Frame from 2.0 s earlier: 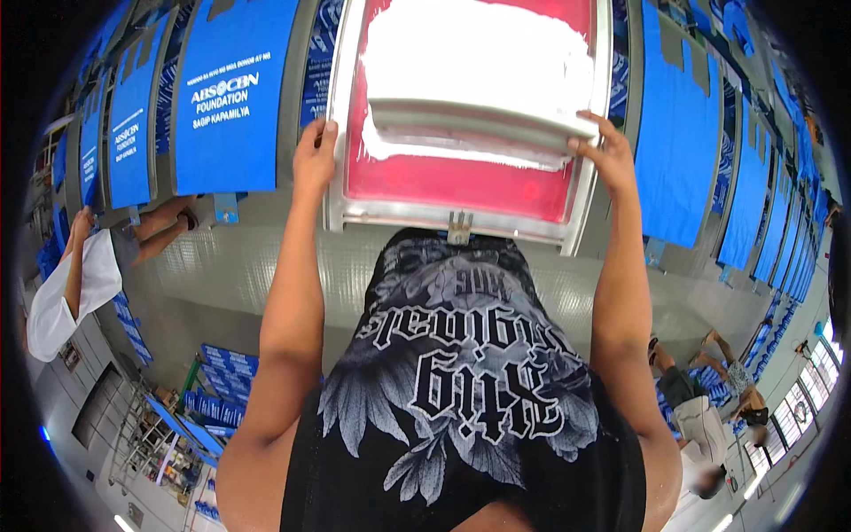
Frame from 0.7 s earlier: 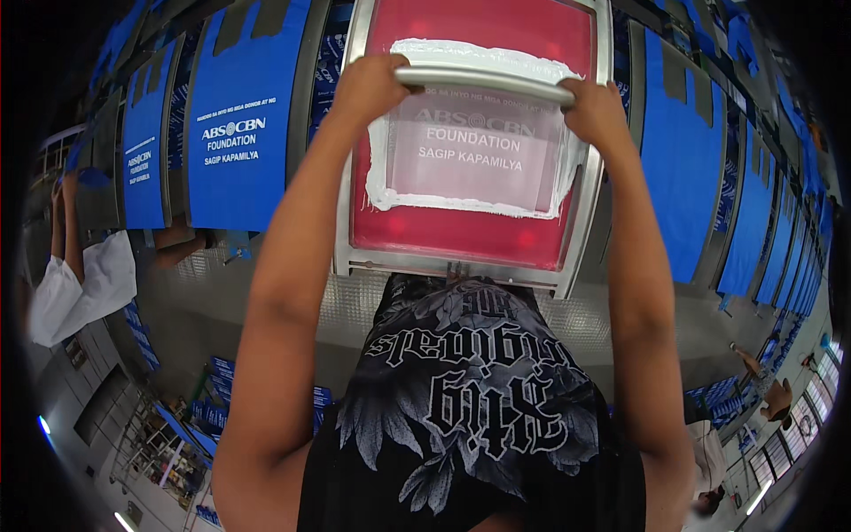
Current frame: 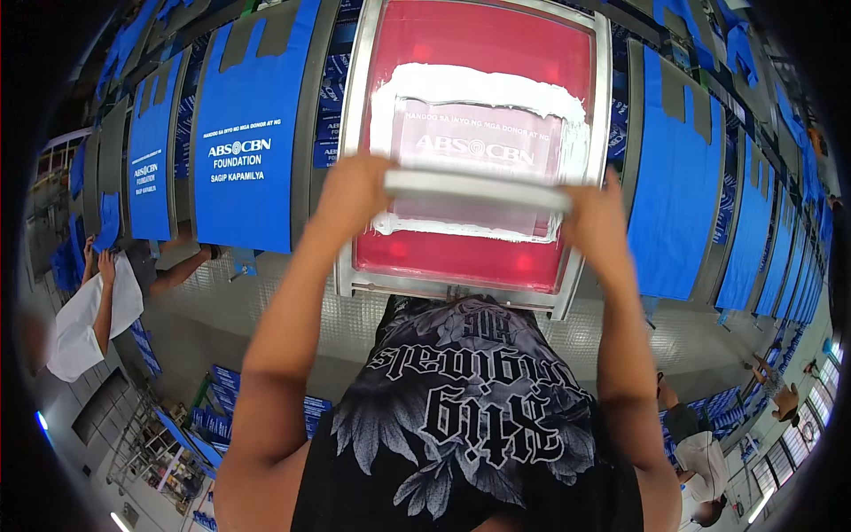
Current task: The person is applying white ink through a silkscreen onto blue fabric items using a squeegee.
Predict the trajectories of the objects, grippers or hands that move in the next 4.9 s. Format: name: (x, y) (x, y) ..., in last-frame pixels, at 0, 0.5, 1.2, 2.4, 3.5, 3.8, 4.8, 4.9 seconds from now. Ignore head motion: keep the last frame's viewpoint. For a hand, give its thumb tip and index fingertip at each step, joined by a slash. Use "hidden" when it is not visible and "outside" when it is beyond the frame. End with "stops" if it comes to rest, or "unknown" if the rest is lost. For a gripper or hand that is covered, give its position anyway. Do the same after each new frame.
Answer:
aluminum silkscreen frame with red mesh: (476, 146) (476, 146) (476, 146) (476, 134) (661, 204) (659, 200) stops
metal-handled squeegee: (476, 193) (480, 152) (489, 74) (467, 226) (675, 241) (671, 225) (677, 267) (691, 232)
left hand: (392, 190)/(394, 169) (402, 153)/(398, 129) (412, 70)/(392, 36) (463, 297)/(451, 314) (583, 238)/(568, 219) (592, 235)/(576, 220) (643, 263)/(646, 249) (656, 225)/(663, 209)
right hand: (575, 213)/(560, 188) (576, 183)/(561, 157) (582, 99)/(569, 79) (550, 250)/(549, 223) (717, 273)/(718, 257) (714, 252)/(713, 236) (708, 282)/(705, 268) (720, 249)/(718, 234)

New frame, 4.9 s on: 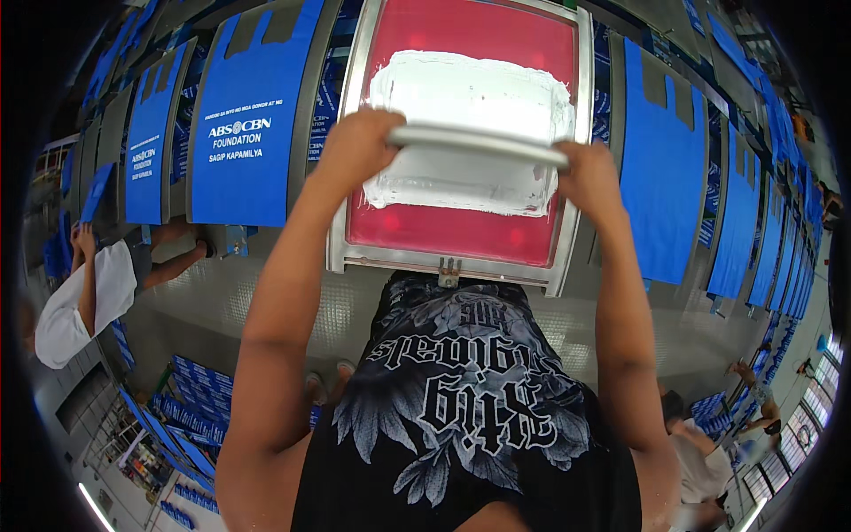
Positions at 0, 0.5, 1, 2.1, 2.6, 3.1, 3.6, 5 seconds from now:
aluminum silkscreen frame with red mesh: (467, 129) (467, 129) (467, 129) (467, 129) (467, 129) (462, 133) (472, 120) (648, 183)
metal-handled squeegee: (479, 145) (462, 228) (464, 173) (466, 165) (480, 70) (466, 56) (448, 201) (659, 214)
left hand: (398, 144)/(402, 123) (381, 233)/(391, 207) (383, 175)/(386, 155) (391, 169)/(388, 148) (420, 78)/(407, 55) (452, 288)/(444, 305) (461, 284)/(456, 302) (568, 210)/(549, 193)
right hand: (568, 170)/(556, 149) (550, 245)/(535, 223) (556, 194)/(543, 170) (559, 187)/(545, 164) (561, 97)/(547, 79) (548, 79)/(536, 56) (520, 224)/(504, 205) (703, 244)/(702, 231)

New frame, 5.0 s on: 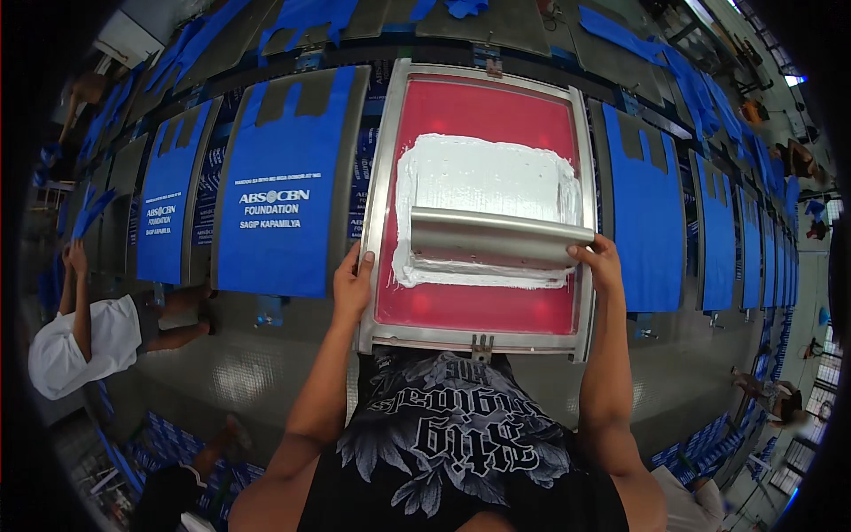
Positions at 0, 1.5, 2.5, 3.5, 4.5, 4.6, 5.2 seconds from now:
metal-handled squeegee: (500, 235) (496, 175) (495, 285) (498, 282) (484, 134) (492, 134) (492, 273)
left hand: (370, 254)/(363, 243) (434, 179)/(437, 159) (425, 292)/(435, 272) (430, 289)/(435, 269) (488, 350)/(482, 367) (497, 353)/(489, 367) (485, 344)/(477, 361)
right hand: (571, 254)/(572, 239) (565, 191)/(554, 176) (563, 288)/(549, 275) (569, 290)/(555, 275) (543, 147)/(527, 128) (545, 142)/(526, 124) (558, 282)/(551, 259)

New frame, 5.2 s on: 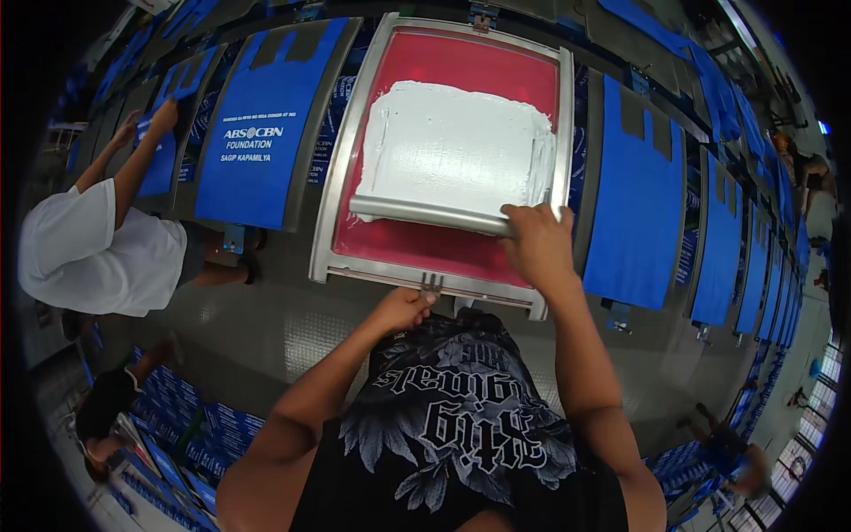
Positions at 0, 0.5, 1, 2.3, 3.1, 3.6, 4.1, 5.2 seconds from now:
aluminum silkscreen frame with red mesh: (459, 150) (452, 154) (628, 209) (645, 218) (642, 212) (642, 212) (642, 212) (619, 211)
metal-handled squeegee: (439, 217) (447, 180) (630, 241) (633, 256) (639, 277) (642, 214) (648, 188) (632, 153)
left hand: (434, 297)/(424, 314) (314, 184)/(313, 183) (533, 221)/(518, 209) (577, 240)/(559, 213) (587, 283)/(600, 261) (605, 206)/(601, 188) (619, 178)/(611, 160) (607, 333)/(599, 342)
right hand: (513, 238)/(508, 212) (520, 196)/(522, 190) (681, 268)/(680, 254) (678, 275)/(676, 259) (676, 292)/(673, 276) (683, 238)/(675, 221) (686, 214)/(678, 198) (678, 177)/(665, 160)

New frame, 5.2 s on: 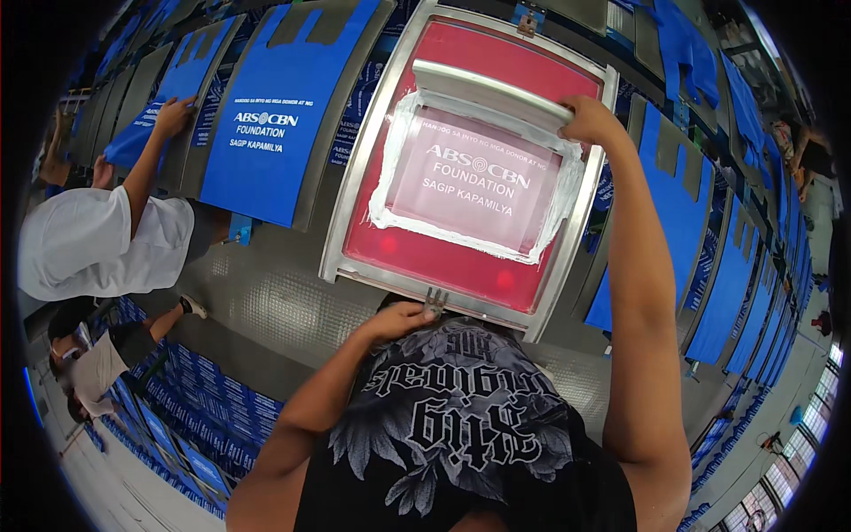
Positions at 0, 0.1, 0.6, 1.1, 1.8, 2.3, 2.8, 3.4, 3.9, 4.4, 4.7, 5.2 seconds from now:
aluminum silkscreen frame with red mesh: (476, 168) (482, 168) (486, 163) (487, 180) (621, 239) (647, 250) (639, 249) stops
metal-handled squeegee: (495, 96) (500, 96) (458, 253) (483, 214) (620, 269) (644, 262) (637, 262) (649, 285) (632, 317) (639, 284) (645, 253) (635, 280)
left hand: (433, 312)/(433, 322) (440, 314)/(435, 327) (446, 311)/(440, 328) (429, 287)/(409, 295) (511, 250)/(501, 233) (564, 260)/(546, 248) (560, 252)/(540, 237) (611, 273)/(619, 262) (582, 318)/(599, 300) (600, 270)/(604, 252) (607, 244)/(611, 230) (597, 267)/(604, 256)
right hand: (570, 125)/(558, 106) (562, 121)/(550, 96) (506, 285)/(495, 259) (553, 256)/(560, 236) (665, 311)/(670, 295) (682, 297)/(685, 284) (678, 295)/(679, 282) (678, 307)/(679, 291) (666, 336)/(664, 322) (675, 302)/(671, 285) (677, 279)/(673, 264) (667, 302)/(665, 286)

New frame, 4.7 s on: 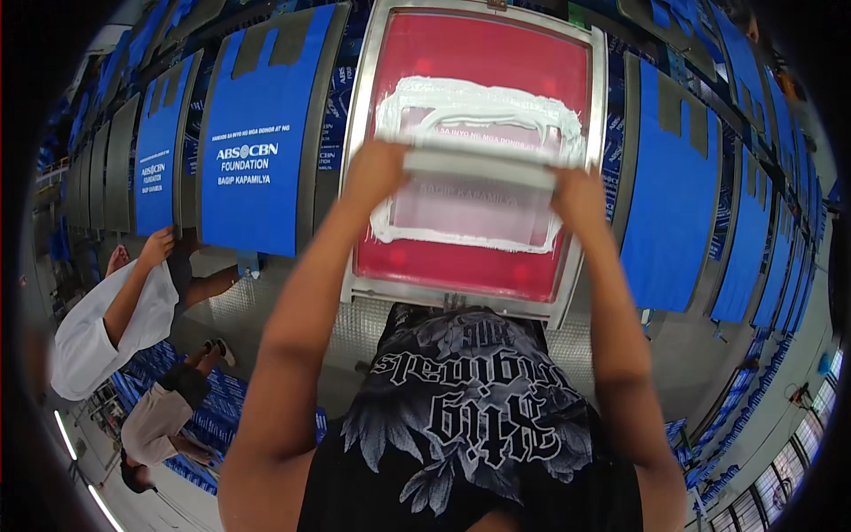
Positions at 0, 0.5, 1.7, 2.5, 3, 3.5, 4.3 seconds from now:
aluminum silkscreen frame with red mesh: (479, 160) (479, 160) (472, 160) (475, 160) (473, 169) (628, 207) (657, 219)
metal-handled squeegee: (479, 168) (471, 206) (476, 82) (459, 249) (466, 201) (627, 243) (654, 230)
left hand: (407, 174)/(407, 155) (398, 204)/(402, 188) (445, 319)/(428, 326) (462, 305)/(455, 323) (322, 216)/(311, 211) (505, 238)/(491, 218) (565, 230)/(547, 217)
right hand: (562, 191)/(549, 172) (552, 226)/(541, 205) (561, 108)/(550, 82) (520, 268)/(514, 248) (544, 221)/(547, 209) (683, 271)/(685, 254) (699, 254)/(698, 239)

